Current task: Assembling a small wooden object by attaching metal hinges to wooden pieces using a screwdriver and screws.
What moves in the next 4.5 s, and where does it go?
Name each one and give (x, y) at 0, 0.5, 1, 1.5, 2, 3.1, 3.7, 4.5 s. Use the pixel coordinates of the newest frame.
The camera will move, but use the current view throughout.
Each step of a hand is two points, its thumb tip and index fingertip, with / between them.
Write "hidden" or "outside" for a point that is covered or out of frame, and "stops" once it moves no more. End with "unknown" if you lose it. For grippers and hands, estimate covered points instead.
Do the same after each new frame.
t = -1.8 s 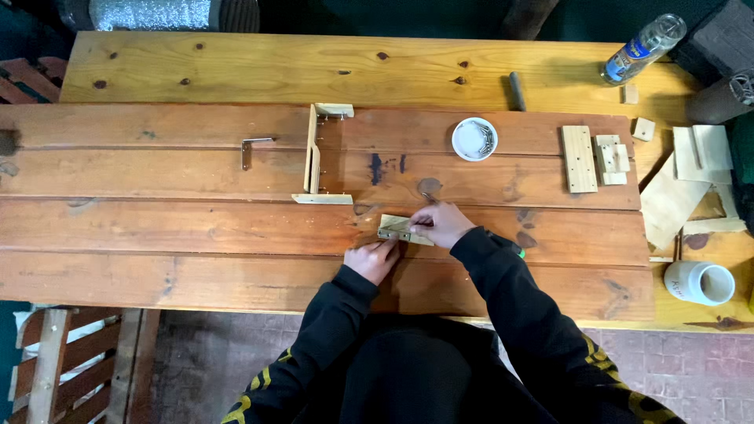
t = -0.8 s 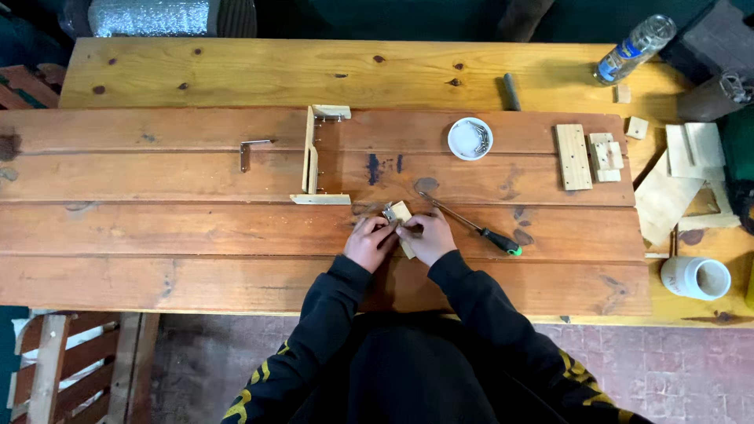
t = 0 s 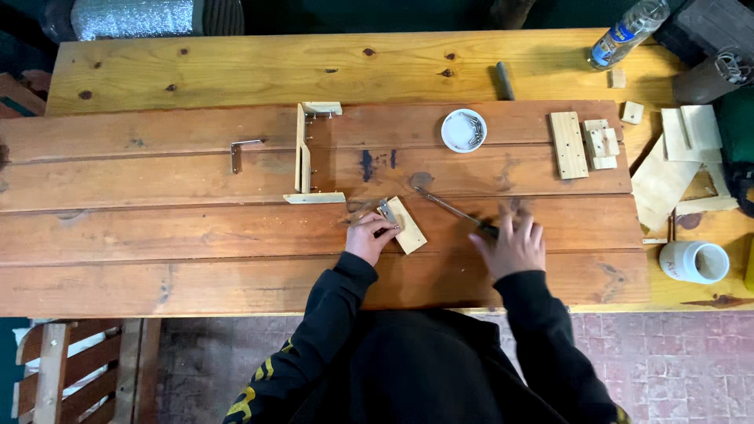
black and green screwdriver: (481, 224) (456, 226) (435, 237) (418, 234) (382, 232) (399, 221) (405, 216) (402, 215)
right hand: (472, 237)/(505, 206) (467, 226)/(477, 215) (453, 227)/(459, 223) (433, 227)/(446, 200) (392, 226)/(418, 214) (387, 209)/(419, 198) (397, 206)/(416, 195) (405, 208)/(416, 196)

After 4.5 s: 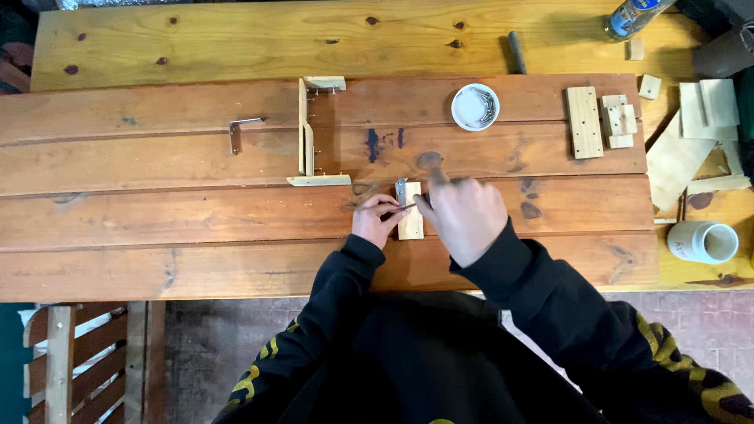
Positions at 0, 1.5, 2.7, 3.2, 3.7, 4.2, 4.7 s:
black and green screwdriver: (425, 201) (503, 208) (514, 120) stops
left hand: (405, 213)/(401, 209) (411, 208)/(405, 207) (422, 234)/(399, 178) (421, 230)/(398, 181) (422, 235)/(394, 176) (400, 197)/(397, 188) (400, 193)/(401, 187)
right hand: (420, 191)/(433, 178) (505, 215)/(513, 208) (412, 195)/(410, 191) (409, 193)/(409, 188) (404, 193)/(406, 187) (401, 192)/(405, 190) (404, 190)/(410, 192)

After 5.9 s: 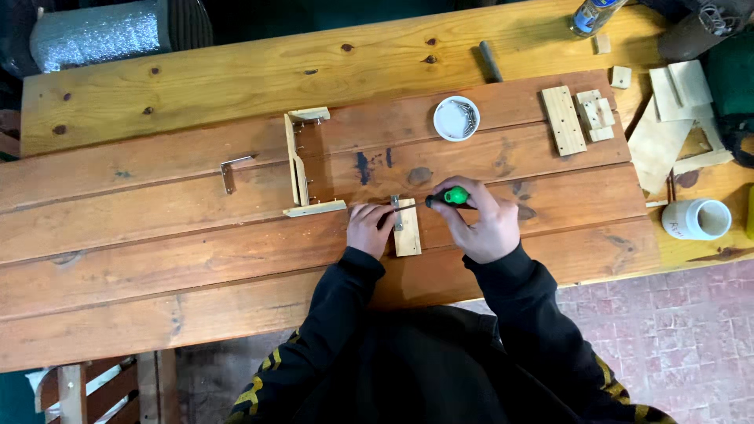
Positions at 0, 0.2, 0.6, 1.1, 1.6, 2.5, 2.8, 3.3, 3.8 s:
short drilled wooden board: (406, 227) (406, 227) (408, 228) (407, 228) (405, 232) (403, 246) (405, 250) stops
metal angle bracket: (397, 213) (398, 213) (398, 214) (399, 214) (398, 220) (420, 236) (419, 239) (426, 241) (425, 241)
black and green screwdriver: (435, 200) (427, 203) (415, 206) (417, 200) (400, 203) (552, 217) (552, 211) (544, 211) (544, 211)
long drilled wooden board: (563, 120) (563, 120) (563, 120) (563, 120) (563, 120) (563, 120) (563, 120) (563, 122) (419, 209)
left hand: (396, 211)/(394, 207) (396, 211)/(394, 206) (394, 210)/(393, 208) (395, 211)/(393, 209) (392, 213)/(392, 209) (418, 233)/(421, 230) (417, 232)/(420, 229) (425, 228)/(429, 224) (392, 221)/(377, 202)
right hand: (432, 201)/(440, 187) (427, 204)/(438, 193) (411, 211)/(425, 195) (414, 205)/(427, 185) (398, 205)/(408, 198) (565, 226)/(565, 220) (542, 220)/(551, 212) (549, 150)/(565, 157) (445, 225)/(456, 203)

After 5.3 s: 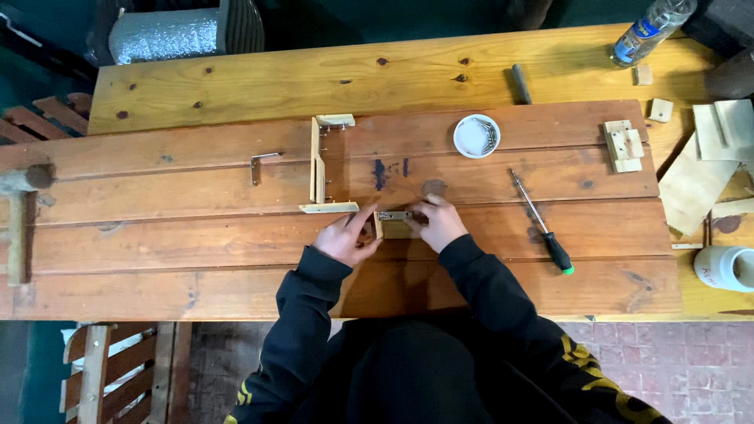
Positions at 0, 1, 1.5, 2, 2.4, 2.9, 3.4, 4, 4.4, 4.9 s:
short drilled wooden board: (377, 225) (377, 217) (375, 216) (375, 216) (375, 216) (375, 216) (375, 216) (375, 216) (375, 216) (386, 201)
left hand: (380, 241)/(377, 205) (414, 257)/(397, 233) (424, 246)/(398, 212) (422, 247)/(397, 213) (422, 245)/(396, 210) (423, 246)/(397, 211) (422, 244)/(398, 215) (421, 244)/(395, 212) (421, 247)/(395, 213) (389, 246)/(402, 217)
right hand: (406, 219)/(406, 208) (409, 217)/(407, 213) (445, 179)/(448, 178) (487, 132)/(483, 130) (486, 137)/(485, 137) (495, 134)/(495, 129) (488, 133)/(487, 132) (415, 207)/(414, 202) (408, 212)/(407, 208) (416, 223)/(417, 220)

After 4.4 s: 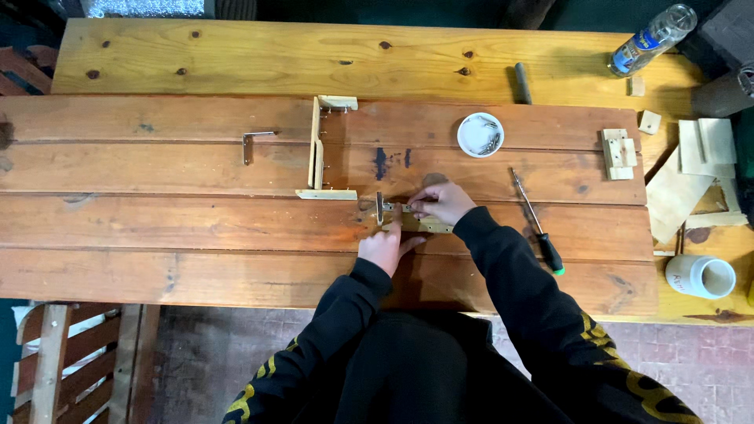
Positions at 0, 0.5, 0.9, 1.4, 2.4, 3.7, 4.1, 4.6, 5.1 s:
short drilled wooden board: (379, 207) (390, 193) (396, 189) (398, 189) (405, 186) stops
metal angle bracket: (394, 207) (402, 204) (403, 202) stops
black and green screwdriver: (542, 236) (542, 236) (542, 236) (542, 236) (545, 239) (464, 229) (464, 228) (441, 220) (439, 224)
long drilled wooden board: (419, 220) (416, 232) (405, 234) stops
left hand: (422, 242)/(398, 205) (388, 239)/(404, 210) (396, 232)/(410, 210) (408, 225)/(412, 214) stops
right hand: (411, 205)/(409, 201) (417, 217)/(418, 214) (415, 222)/(417, 219) (415, 222)/(416, 217) (537, 253)/(564, 245) (465, 227)/(475, 223) (464, 225)/(472, 217) (437, 217)/(447, 208) (441, 229)/(444, 217)

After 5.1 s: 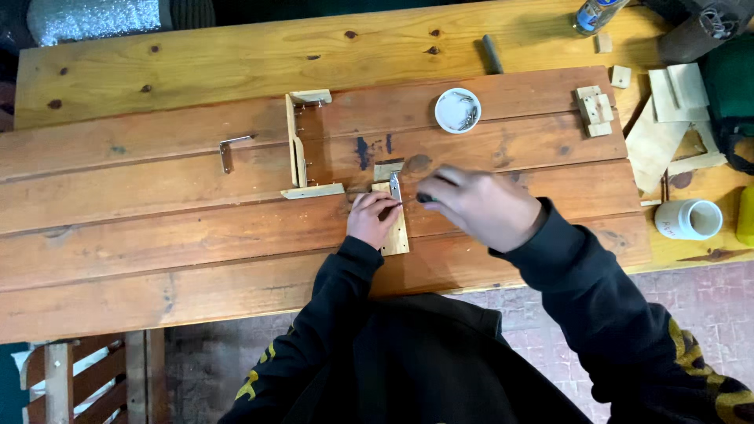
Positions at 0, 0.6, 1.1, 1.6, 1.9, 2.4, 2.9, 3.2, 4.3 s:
black and green screwdriver: (423, 197) (429, 187) (435, 177) (427, 180) (479, 185) (504, 205) (493, 201) stops
right hand: (428, 204)/(430, 192) (400, 189)/(450, 191) (420, 175)/(453, 174) (416, 182)/(424, 160) (473, 179)/(487, 180) (495, 203)/(505, 192) (468, 115)/(467, 114) (471, 119)/(466, 118) (406, 190)/(404, 187)

